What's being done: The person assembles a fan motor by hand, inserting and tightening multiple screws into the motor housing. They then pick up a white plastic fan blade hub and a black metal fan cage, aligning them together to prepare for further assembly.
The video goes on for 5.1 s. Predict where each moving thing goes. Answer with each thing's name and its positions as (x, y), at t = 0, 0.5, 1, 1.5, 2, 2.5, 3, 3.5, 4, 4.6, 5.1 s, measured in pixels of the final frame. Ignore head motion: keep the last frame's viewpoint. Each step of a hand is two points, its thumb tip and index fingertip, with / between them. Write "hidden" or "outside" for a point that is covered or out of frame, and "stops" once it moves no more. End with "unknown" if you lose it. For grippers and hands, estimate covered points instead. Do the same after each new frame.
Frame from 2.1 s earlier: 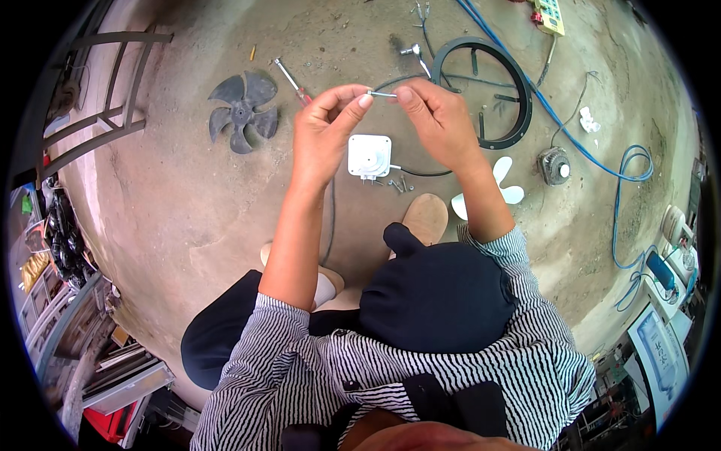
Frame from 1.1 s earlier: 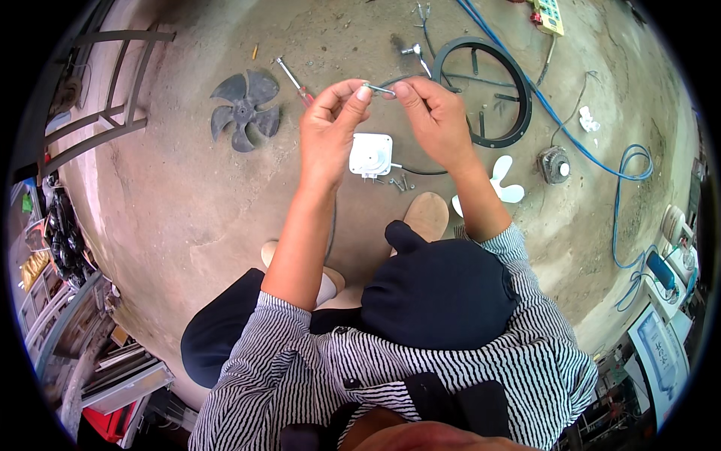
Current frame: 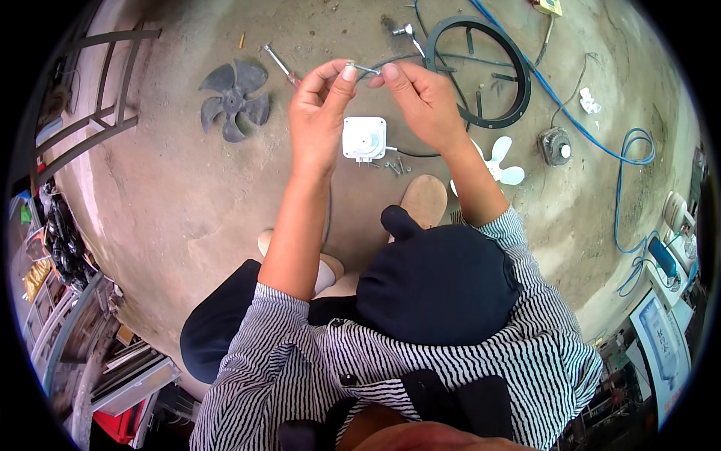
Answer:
long silver screw: (365, 69) (367, 70) (366, 70) (363, 72) (354, 83) (359, 82) (367, 82) (369, 79) (368, 80) (363, 89) (376, 77)
left hand: (349, 69)/(348, 65) (354, 70)/(354, 67) (355, 72)/(355, 67) (353, 75)/(353, 69) (360, 80)/(358, 68) (371, 85)/(370, 71) (367, 87)/(363, 71) (371, 89)/(365, 69) (369, 91)/(363, 73) (382, 95)/(380, 76) (368, 94)/(368, 80)
right hand: (375, 78)/(374, 77) (377, 76)/(375, 77) (376, 77)/(374, 74) (375, 78)/(373, 79) (365, 88)/(366, 87) (375, 89)/(372, 89) (378, 88)/(373, 89) (381, 86)/(377, 86) (381, 88)/(376, 91) stops

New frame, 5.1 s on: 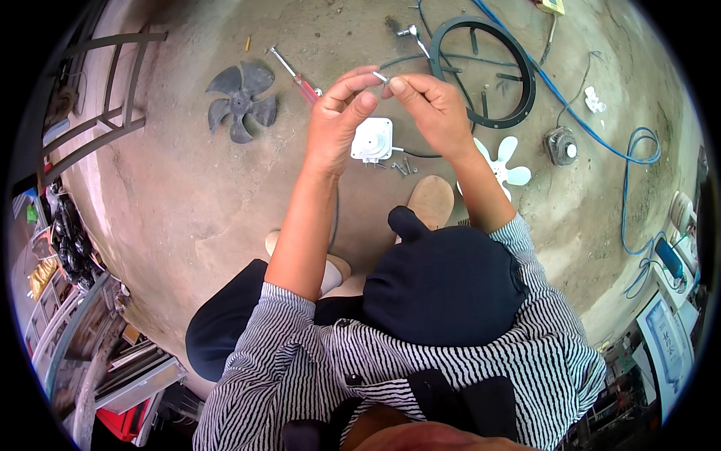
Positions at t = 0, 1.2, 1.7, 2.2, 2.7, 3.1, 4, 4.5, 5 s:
long silver screw: (382, 78) (364, 83) (364, 85) (366, 85) (376, 88) (375, 87) (367, 84) (377, 88) (381, 93)
left hand: (373, 94)/(374, 81) (367, 88)/(367, 82) (370, 91)/(370, 81) (365, 90)/(372, 81) (308, 91)/(358, 75) (362, 85)/(373, 86) (371, 90)/(370, 84) (379, 94)/(373, 81) (387, 100)/(371, 75)
right hand: (391, 85)/(383, 94) (381, 96)/(385, 79) (381, 95)/(384, 84) (383, 94)/(386, 82) (388, 89)/(388, 75) (388, 95)/(388, 80) (384, 94)/(387, 78) (390, 88)/(381, 80) (394, 84)/(382, 90)

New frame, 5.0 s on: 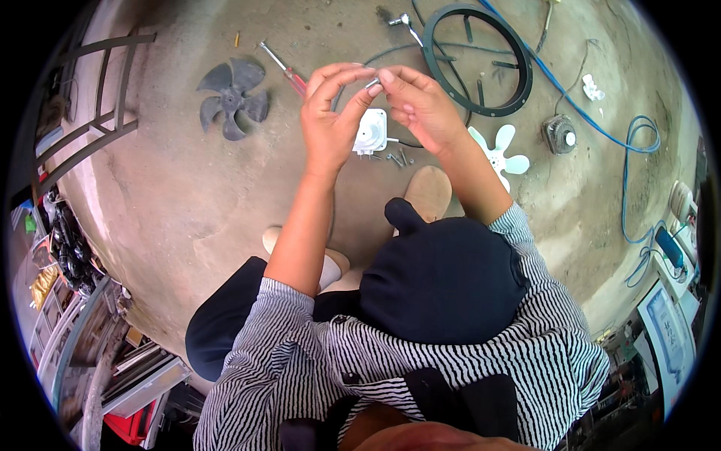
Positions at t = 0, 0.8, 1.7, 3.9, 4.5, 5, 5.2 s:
long silver screw: (373, 83) (386, 113) (382, 116) hidden hidden hidden hidden
white square fan motor: (367, 130) (369, 136) (367, 137) (360, 142) (369, 117) (381, 118) (381, 121)
left hand: (380, 90)/(362, 65) (371, 150)/(369, 112) (369, 151)/(363, 116) (369, 154)/(367, 127) (385, 137)/(383, 100) (398, 144)/(404, 92) (395, 144)/(405, 100)
right hand: (386, 73)/(374, 80) (388, 104)/(390, 103) (384, 105)/(379, 118) (378, 138)/(372, 132) (384, 135)/(383, 98) (403, 129)/(397, 91) (402, 129)/(398, 91)

